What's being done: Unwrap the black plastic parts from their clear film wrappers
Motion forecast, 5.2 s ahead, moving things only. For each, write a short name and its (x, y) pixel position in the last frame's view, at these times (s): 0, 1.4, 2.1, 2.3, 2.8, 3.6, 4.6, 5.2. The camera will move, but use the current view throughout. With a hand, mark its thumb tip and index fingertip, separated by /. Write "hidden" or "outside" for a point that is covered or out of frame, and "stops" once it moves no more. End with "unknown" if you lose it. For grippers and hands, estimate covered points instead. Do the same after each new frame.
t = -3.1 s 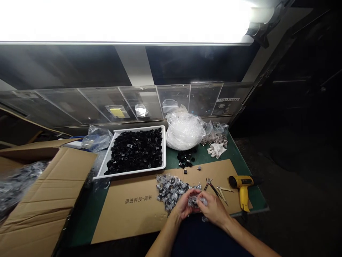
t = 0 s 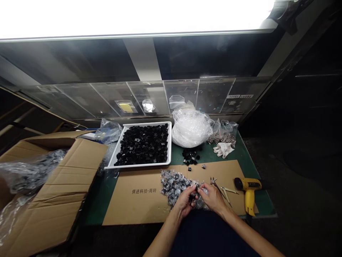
bunch of crumpled clear film wrappers: (203, 201) (201, 202) (211, 208) (216, 221) (226, 225) (218, 200) (212, 203) (213, 201)
handful of black plastic parts: (191, 199) (191, 194) (190, 188) (182, 172) (185, 160) hidden hidden hidden
small black plastic part: hidden hidden hidden hidden hidden (205, 183) (204, 194) (203, 193)
left hand: (195, 185)/(195, 189) (194, 185)/(198, 186) (192, 181)/(193, 181) (183, 166)/(184, 168) (190, 160)/(188, 161) (203, 182)/(203, 181) (202, 194)/(203, 193) (195, 190)/(193, 192)
right hand: (201, 189)/(200, 191) (201, 196)/(200, 198) (214, 201)/(215, 200) (215, 208)/(210, 207) (221, 223)/(227, 230) (214, 197)/(213, 187) (209, 197)/(208, 198) (211, 195)/(211, 197)

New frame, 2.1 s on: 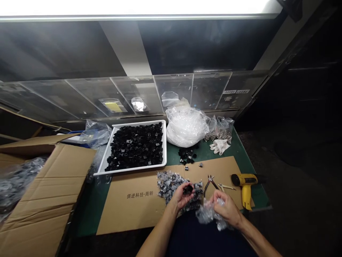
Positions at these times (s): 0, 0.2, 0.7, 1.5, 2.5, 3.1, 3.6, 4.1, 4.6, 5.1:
bunch of crumpled clear film wrappers: (211, 213) (217, 227) (226, 228) (217, 202) (211, 206) (212, 203) (203, 206) (205, 203) (222, 216) (210, 198)
handful of black plastic parts: (188, 190) (179, 173) (181, 160) hidden hidden hidden hidden hidden hidden hidden
small black plastic part: hidden hidden hidden (203, 185) (202, 197) (202, 196) (194, 198) (193, 199) hidden hidden
left hand: (189, 182)/(190, 183) (179, 167)/(180, 169) (186, 160)/(184, 161) (201, 184)/(200, 183) (201, 197)/(201, 196) (193, 193)/(191, 195) (193, 192)/(197, 192) (194, 191)/(197, 194) (202, 183)/(200, 183) (201, 187)/(200, 191)
right hand: (213, 206)/(214, 204) (215, 213)/(210, 212) (221, 227)/(228, 233) (212, 200)/(211, 189) (208, 200)/(206, 201) (209, 197)/(209, 198) (202, 204)/(201, 207) (207, 205)/(205, 204) (214, 216)/(219, 221) (208, 196)/(206, 187)

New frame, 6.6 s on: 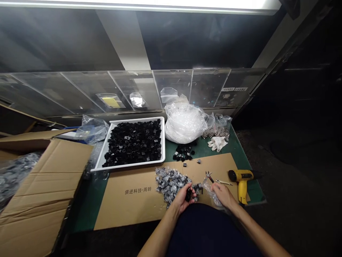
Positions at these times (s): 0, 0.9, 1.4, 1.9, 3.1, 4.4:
bunch of crumpled clear film wrappers: (213, 194) (205, 194) (205, 192) (203, 197) (209, 200) (214, 205)
small black plastic part: hidden (214, 186) (217, 193) (211, 194) (211, 177) (216, 167)
left hand: (191, 183)/(193, 189) (193, 190)/(193, 190) (196, 187)/(200, 193) (196, 189)/(198, 194) (193, 173)/(191, 175) unknown
right hand: (213, 187)/(212, 193) (204, 189)/(203, 186) (203, 192)/(200, 188) (201, 193)/(199, 194) (204, 187)/(207, 190) (211, 192)/(215, 202)

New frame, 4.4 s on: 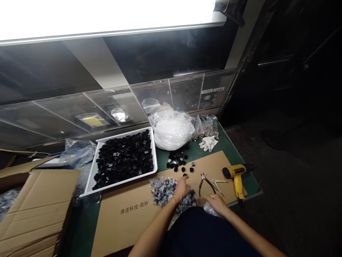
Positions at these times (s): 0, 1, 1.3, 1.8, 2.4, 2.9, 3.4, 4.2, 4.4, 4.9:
bunch of crumpled clear film wrappers: (211, 208) (200, 204) (200, 204) (202, 200) (204, 204) (197, 204) (199, 205) (208, 199) (206, 202) (195, 198)
small black plastic part: hidden (192, 192) (191, 194) (189, 193) (184, 175) (187, 176) (187, 176) (187, 176) hidden hidden
small black plastic part: hidden hidden hidden hidden hidden hidden (191, 194) (183, 186) (183, 179) (183, 176)
right hand: (206, 196)/(212, 205) (196, 195)/(196, 194) (196, 195)/(197, 197) (200, 188)/(199, 190) (201, 195)/(200, 194) (195, 197)/(194, 193) (195, 198)/(192, 192) (205, 190)/(205, 193) (202, 193)/(202, 195) (192, 190)/(189, 186)

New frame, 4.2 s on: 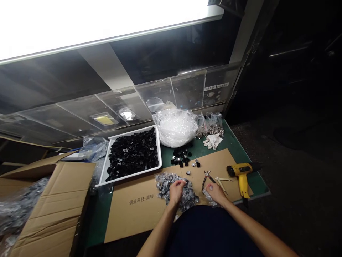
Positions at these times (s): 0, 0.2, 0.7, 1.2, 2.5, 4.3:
bunch of crumpled clear film wrappers: (209, 196) (207, 198) (197, 194) (198, 192) (205, 194) (201, 198)
small black plastic part: (186, 182) (186, 175) stops
left hand: (185, 181)/(185, 183) (187, 176)/(186, 177) (178, 175)/(180, 175) (180, 187)/(181, 192) (180, 187)/(181, 190) (186, 182)/(186, 181)
right hand: (207, 187)/(207, 190) (204, 189)/(204, 191) (194, 186)/(191, 182) (196, 185)/(192, 181) (201, 184)/(201, 187) (196, 190)/(196, 188)

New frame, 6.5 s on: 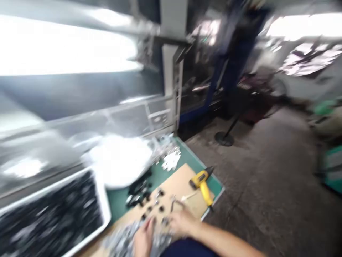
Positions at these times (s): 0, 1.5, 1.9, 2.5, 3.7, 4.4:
bunch of crumpled clear film wrappers: hidden (165, 240) hidden hidden (164, 252) (165, 253)

